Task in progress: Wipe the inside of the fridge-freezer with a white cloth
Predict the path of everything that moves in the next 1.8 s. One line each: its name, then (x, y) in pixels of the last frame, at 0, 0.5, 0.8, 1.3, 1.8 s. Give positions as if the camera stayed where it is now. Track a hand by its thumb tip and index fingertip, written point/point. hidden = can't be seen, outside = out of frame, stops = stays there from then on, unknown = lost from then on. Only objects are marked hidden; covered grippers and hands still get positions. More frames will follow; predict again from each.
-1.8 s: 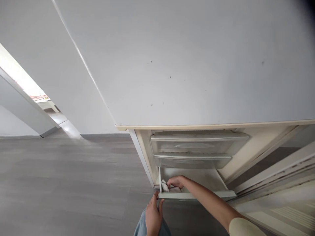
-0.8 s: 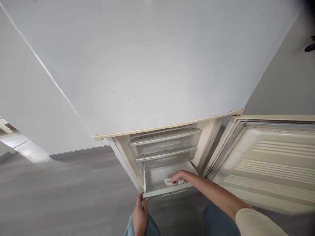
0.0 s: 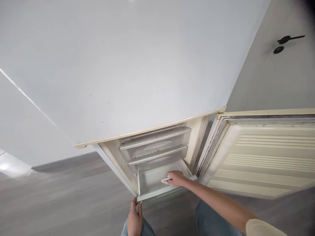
white cloth: (167, 181) (183, 178) (158, 189) (161, 194) (192, 180)
left hand: (140, 203)/(138, 198) (140, 203)/(138, 198) (140, 204)/(138, 198) (140, 203)/(138, 198) (142, 208)/(137, 205)
right hand: (169, 181)/(169, 179) (180, 187)/(179, 179) (161, 201)/(154, 190) (165, 201)/(160, 198) (195, 191)/(192, 179)

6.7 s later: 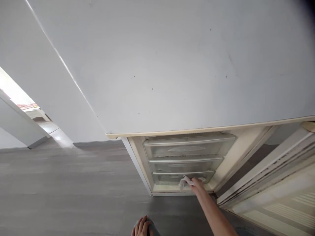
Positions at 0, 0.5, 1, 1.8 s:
white cloth: (188, 182) (173, 180) (152, 177) (139, 150)

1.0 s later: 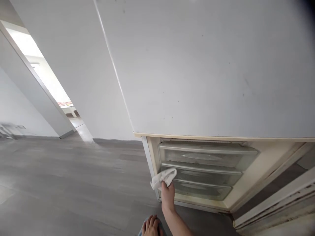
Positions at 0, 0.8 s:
white cloth: (164, 178) (155, 149)
right hand: (161, 177)/(165, 173) (150, 158)/(154, 148)

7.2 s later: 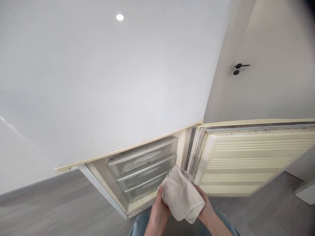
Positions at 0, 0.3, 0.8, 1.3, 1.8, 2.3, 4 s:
white cloth: (181, 194) (189, 196) (266, 213) outside outside (224, 125) outside
cream freezer door: (244, 159) (244, 159) (242, 163) (236, 162) (238, 167) (243, 178) (250, 180)
left hand: (158, 186)/(170, 183) (183, 184)/(182, 182) (214, 150)/(215, 145) (248, 149)/(249, 136) (249, 150)/(249, 135) (244, 154)/(248, 144) (251, 124)/(231, 129)

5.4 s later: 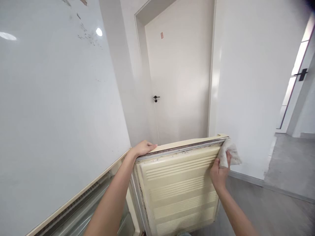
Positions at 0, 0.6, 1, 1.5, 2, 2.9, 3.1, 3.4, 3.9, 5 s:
white cloth: (229, 153) (168, 165) (166, 168) (225, 151) (160, 175) (173, 181) (193, 178) (222, 163) (169, 179) (222, 149)
right hand: (216, 158)/(227, 150) (156, 179)/(158, 164) (163, 188)/(154, 170) (209, 157)/(221, 148) (152, 191)/(149, 175) (177, 198)/(165, 181) (192, 191)/(184, 177) (216, 171)/(215, 162) (168, 188)/(165, 176) (211, 155)/(218, 146)

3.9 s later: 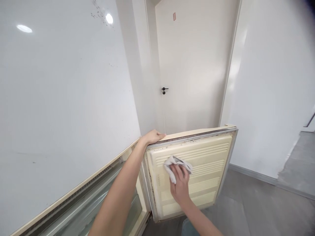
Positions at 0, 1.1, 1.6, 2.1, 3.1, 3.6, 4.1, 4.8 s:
white cloth: (177, 167) (238, 142) (242, 146) (247, 150) (159, 177) (166, 198) (169, 183) (231, 171)
cream freezer door: (188, 174) (188, 181) (190, 179) (193, 178) (197, 177) (198, 180) (196, 178) (190, 175)
right hand: (176, 175)/(174, 164) (224, 148)/(233, 139) unknown

